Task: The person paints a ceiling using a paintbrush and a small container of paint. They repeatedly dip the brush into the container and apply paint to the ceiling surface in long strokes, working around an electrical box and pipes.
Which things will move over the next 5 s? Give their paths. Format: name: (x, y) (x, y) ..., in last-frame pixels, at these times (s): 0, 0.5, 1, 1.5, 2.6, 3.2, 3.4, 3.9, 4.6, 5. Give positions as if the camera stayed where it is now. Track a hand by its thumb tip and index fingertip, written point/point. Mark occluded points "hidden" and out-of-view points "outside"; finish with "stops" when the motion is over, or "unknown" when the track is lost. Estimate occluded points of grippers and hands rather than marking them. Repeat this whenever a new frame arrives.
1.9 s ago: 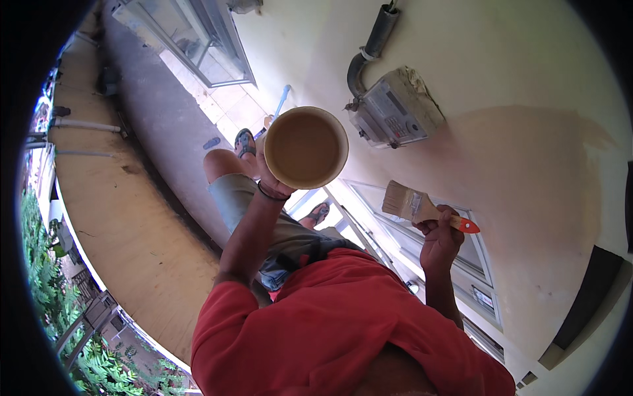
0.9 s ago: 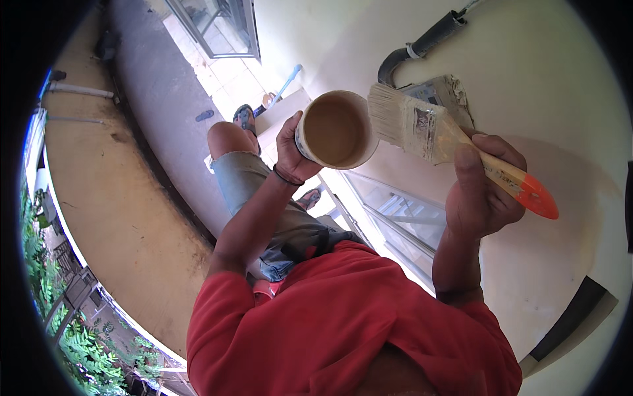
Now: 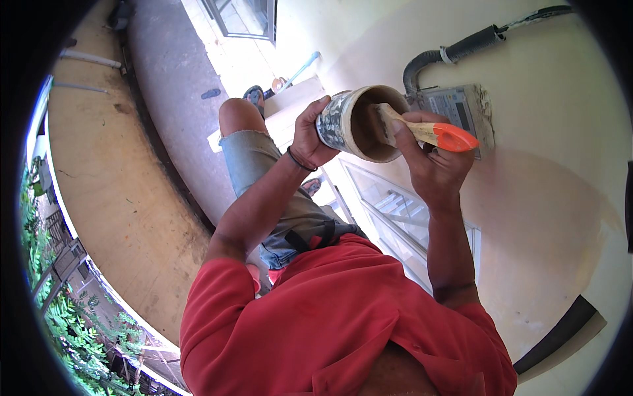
small white paint container: (365, 124) (362, 122) (358, 118) (353, 120) (355, 113) (354, 103) (349, 100) (348, 96) stops
paintbrush with orange-tipped handle: (411, 129) (439, 131) (442, 135) (432, 149) (604, 197) (539, 128) (626, 158) (592, 129) (606, 193) (617, 219)
left hand: (322, 97)/(353, 95) (322, 96)/(353, 93) (319, 96)/(351, 95) (314, 96)/(346, 93) (317, 93)/(346, 89) (316, 84)/(348, 79) (311, 83)/(346, 76) unknown
right hand: (398, 126)/(403, 118) (444, 125)/(451, 121) (464, 137)/(459, 130) (430, 156)/(446, 150) (595, 209)/(605, 231) (539, 130)/(555, 135) unknown

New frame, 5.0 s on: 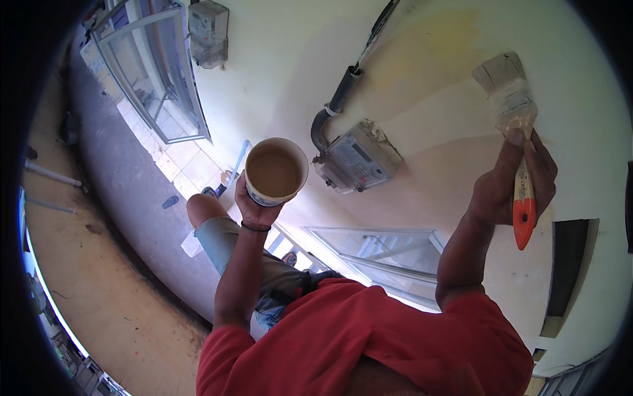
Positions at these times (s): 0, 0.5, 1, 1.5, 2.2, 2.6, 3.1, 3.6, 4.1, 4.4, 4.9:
paintbrush with orange-tipped handle: (517, 137) (475, 159) (432, 186) (509, 189) (425, 143) (420, 143) (429, 166) (430, 160) (514, 156) (476, 171) (504, 185)
right hand: (514, 132)/(531, 143) (458, 165)/(471, 169) (437, 186)/(445, 186) (490, 188)/(504, 195) (430, 147)/(431, 146) (419, 144)/(422, 143) (430, 168)/(428, 166) (432, 160)/(434, 155) (502, 152)/(514, 154) (474, 170)/(483, 168) (512, 196)/(524, 193)

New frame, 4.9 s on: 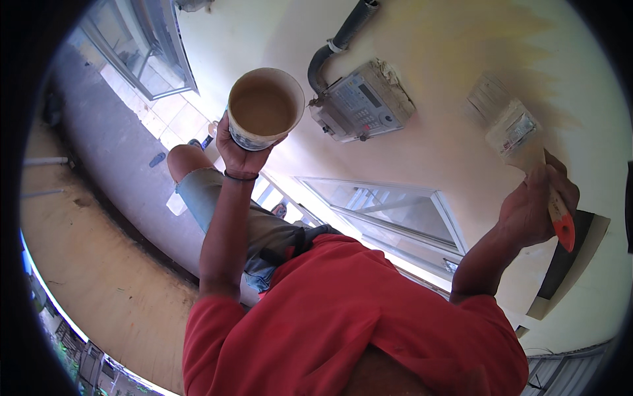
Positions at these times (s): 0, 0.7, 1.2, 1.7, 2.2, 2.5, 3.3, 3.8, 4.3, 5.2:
small white paint container: (265, 109) (247, 101) (239, 107) (235, 110) (234, 110) (234, 110) (237, 108) (238, 108) (231, 109) (247, 114)
paintbrush with orange-tipped handle: (531, 156) (355, 194) (353, 188) (380, 91) (448, 55) (399, 33) (472, 106) (447, 40) (487, 46) (412, 111)
left hand: (222, 116)/(249, 94) (200, 121)/(227, 89) (206, 120)/(231, 93) (206, 124)/(232, 96) (205, 122)/(228, 96) (206, 123)/(231, 95) (205, 121)/(229, 94) (208, 123)/(233, 94) (201, 123)/(226, 95) (210, 128)/(232, 98)
right hand: (538, 170)/(551, 170) (358, 209)/(350, 201) (354, 203)/(351, 195) (366, 118)/(365, 121) (415, 68)/(421, 65) (374, 51)/(380, 52) (507, 132)/(516, 117) (443, 43)/(465, 37) (457, 54)/(472, 55) (439, 125)/(451, 106)

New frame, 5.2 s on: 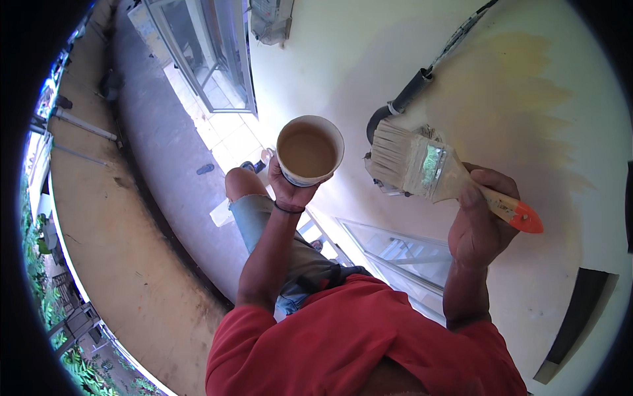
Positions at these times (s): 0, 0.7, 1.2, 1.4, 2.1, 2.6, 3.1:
small white paint container: (310, 150) (338, 179) stops
paintbrush with orange-tipped handle: (450, 177) (394, 182) (374, 174) (371, 172) (399, 170) (387, 172) (370, 172)
left hand: (274, 155)/(299, 133) (299, 159)/(325, 152) stops
right hand: (469, 191)/(481, 176) (385, 183)/(392, 171) (365, 175)/(369, 167) (362, 175)/(366, 165) (395, 169)/(403, 157) (378, 172)/(384, 162) (357, 175)/(365, 164)

